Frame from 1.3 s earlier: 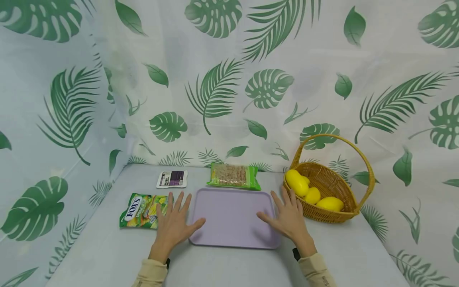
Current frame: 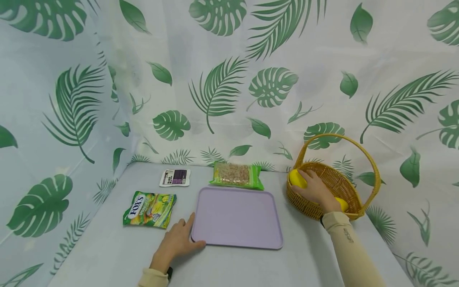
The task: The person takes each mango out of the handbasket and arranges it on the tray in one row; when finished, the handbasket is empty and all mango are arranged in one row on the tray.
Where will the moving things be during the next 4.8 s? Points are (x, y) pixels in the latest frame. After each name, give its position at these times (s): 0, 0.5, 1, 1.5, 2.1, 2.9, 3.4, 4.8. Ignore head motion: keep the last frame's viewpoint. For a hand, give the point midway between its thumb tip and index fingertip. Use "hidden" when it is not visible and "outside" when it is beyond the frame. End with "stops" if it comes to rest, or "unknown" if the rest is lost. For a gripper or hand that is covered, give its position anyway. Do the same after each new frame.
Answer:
yellow mango: (298, 180) (297, 180) (298, 180) (300, 180) (287, 182) (255, 195) (236, 200) (209, 201)
right hand: (302, 178) (302, 178) (303, 178) (305, 175) (292, 177) (259, 189) (240, 198) (214, 199)

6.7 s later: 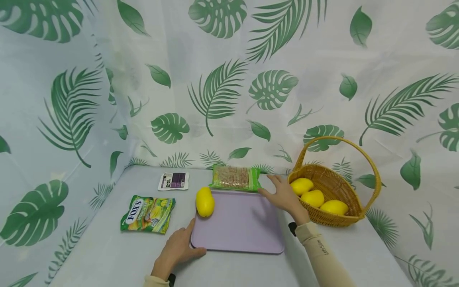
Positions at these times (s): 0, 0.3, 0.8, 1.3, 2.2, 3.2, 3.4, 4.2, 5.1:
yellow mango: (313, 199) (313, 199) (313, 199) (313, 199) (314, 195) (291, 192) (276, 194) (239, 200) (224, 202)
right hand: (270, 182) (296, 183) (315, 193) (316, 196) (319, 189) (297, 188) (282, 190) (242, 197) (228, 200)

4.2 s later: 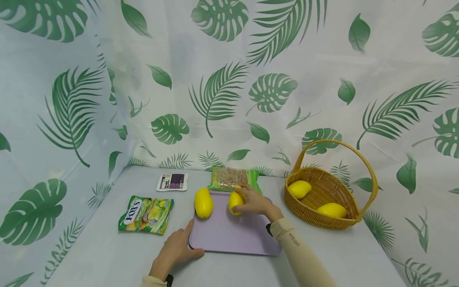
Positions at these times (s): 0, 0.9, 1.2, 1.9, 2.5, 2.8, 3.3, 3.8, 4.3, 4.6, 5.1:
yellow mango: (237, 202) (222, 203) stops
right hand: (241, 199) (227, 202) (225, 202) (249, 194) (278, 189) (294, 184) (306, 181) (303, 184) stops

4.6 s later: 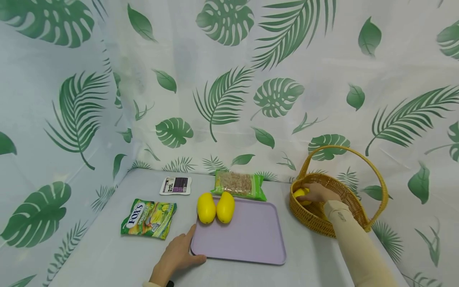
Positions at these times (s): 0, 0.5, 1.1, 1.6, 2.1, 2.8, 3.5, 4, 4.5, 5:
yellow mango: (302, 195) (303, 193) (307, 189) (291, 195) (263, 209) (247, 211) (242, 212) stops
right hand: (306, 192) (307, 189) (312, 186) (296, 195) (269, 209) (253, 212) (247, 214) (257, 206) (288, 199) (316, 203)

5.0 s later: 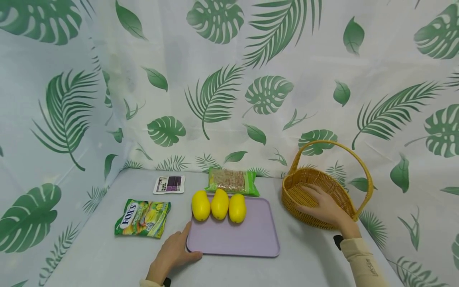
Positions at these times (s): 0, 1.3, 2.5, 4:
yellow mango: hidden (327, 208) (320, 205) (285, 193)
right hand: (307, 196) (328, 202) (322, 202) (286, 191)

